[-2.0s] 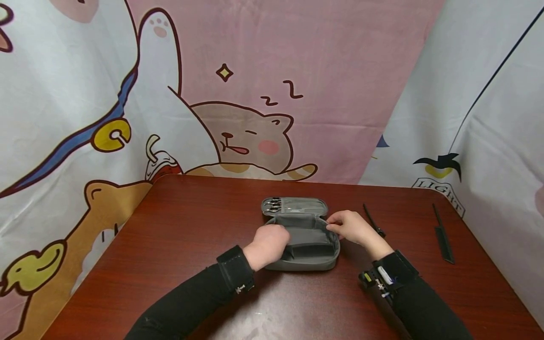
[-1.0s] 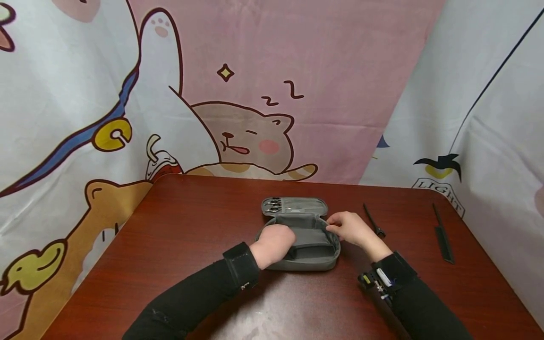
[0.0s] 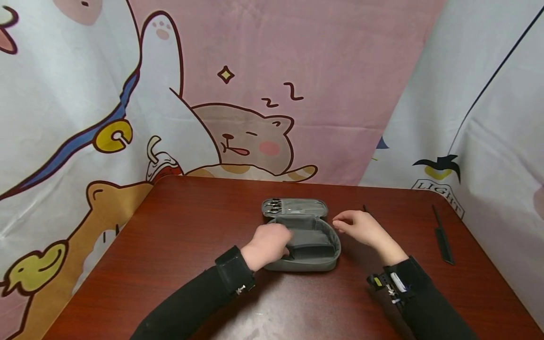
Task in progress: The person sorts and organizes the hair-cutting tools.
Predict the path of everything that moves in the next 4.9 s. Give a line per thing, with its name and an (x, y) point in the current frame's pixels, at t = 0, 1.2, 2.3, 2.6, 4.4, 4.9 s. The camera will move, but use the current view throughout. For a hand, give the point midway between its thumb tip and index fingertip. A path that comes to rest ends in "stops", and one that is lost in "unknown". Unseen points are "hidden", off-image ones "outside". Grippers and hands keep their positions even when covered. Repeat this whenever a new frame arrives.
left hand: (289, 252) (267, 235) stops
right hand: (337, 224) (380, 219) (432, 214) (440, 216) unknown

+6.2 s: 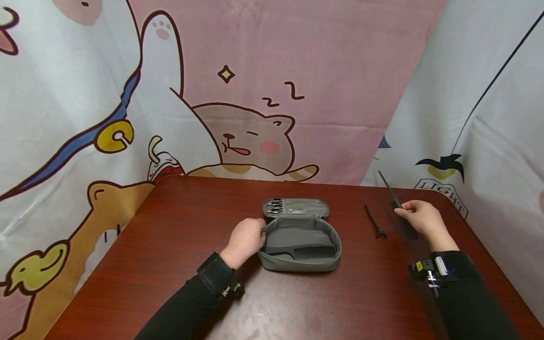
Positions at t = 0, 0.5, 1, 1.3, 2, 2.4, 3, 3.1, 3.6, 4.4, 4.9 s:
black rat-tail comb: (398, 207) (371, 207) (348, 209) (338, 210) (316, 219) (307, 219) (304, 222) (304, 222) (302, 223) (297, 222) (297, 228)
left hand: (266, 235) (267, 235) (268, 233) (270, 219) (295, 210) (300, 213) (302, 216) (301, 216) (298, 220) (288, 223) (289, 228)
right hand: (405, 212) (377, 212) (353, 214) (344, 216) (322, 226) (317, 229) (315, 231) (315, 231) (314, 231) (329, 206) (335, 211)

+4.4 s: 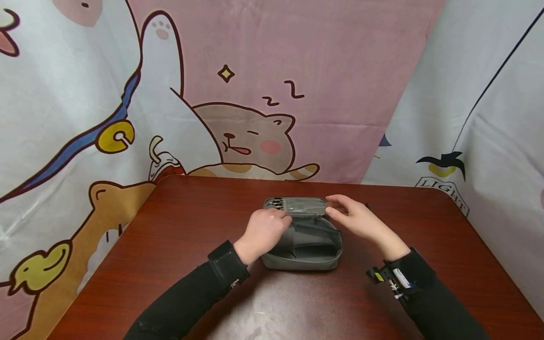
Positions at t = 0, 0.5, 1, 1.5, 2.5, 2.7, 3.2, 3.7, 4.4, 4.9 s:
black rat-tail comb: (298, 221) (297, 226) (297, 232) (298, 233) (300, 237) (300, 238) (300, 241) stops
left hand: (289, 222) (290, 227) (291, 229) (294, 231) (292, 237) stops
right hand: (329, 205) (335, 210) (332, 224) (333, 229) stops

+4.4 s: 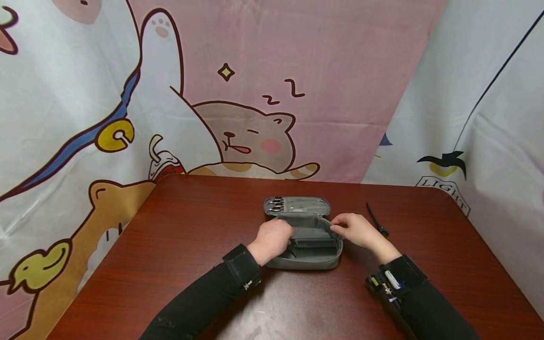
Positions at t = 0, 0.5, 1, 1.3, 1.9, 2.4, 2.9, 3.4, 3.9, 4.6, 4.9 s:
left hand: (291, 244) (292, 240) (281, 220) (273, 221) (269, 232) stops
right hand: (334, 228) (334, 228) (333, 229) (334, 228) (333, 229) (333, 229) (333, 225) (358, 203) (371, 204) (376, 220) (375, 221)

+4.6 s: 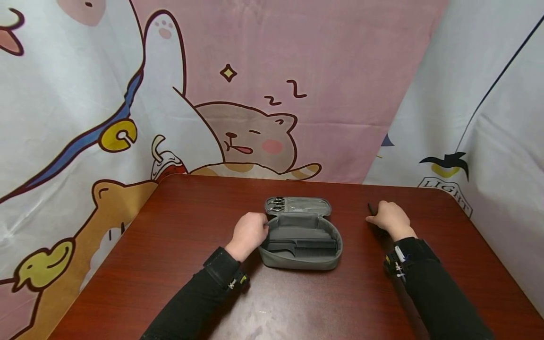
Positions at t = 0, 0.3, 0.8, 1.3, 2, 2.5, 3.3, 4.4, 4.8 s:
black hair clip: (374, 217) (374, 217) (374, 218) (367, 210) (354, 197) (347, 194) (323, 200) (309, 202) (308, 204)
left hand: (269, 230) (269, 230) (269, 230) (269, 230) (269, 230) (272, 220) (306, 210) (311, 214) (309, 216)
right hand: (377, 221) (377, 222) (380, 220) (370, 208) (358, 195) (350, 192) (328, 197) (315, 203) (314, 205)

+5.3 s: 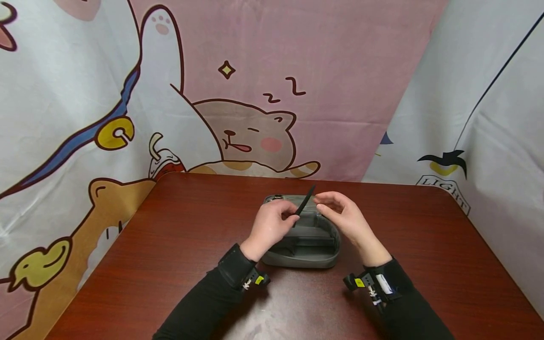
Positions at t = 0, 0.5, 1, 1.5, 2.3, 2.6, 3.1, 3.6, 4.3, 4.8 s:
black hair clip: (302, 207) (299, 209) (297, 215) (295, 223) (295, 228) stops
left hand: (302, 215) (298, 217) (292, 220) (288, 224) (285, 227) (286, 227) (286, 229) (290, 223) (270, 195) (265, 196)
right hand: (320, 202) (330, 209) (333, 219) (333, 228) (334, 229) (334, 229) (334, 229) (333, 224) (336, 204) (336, 202)

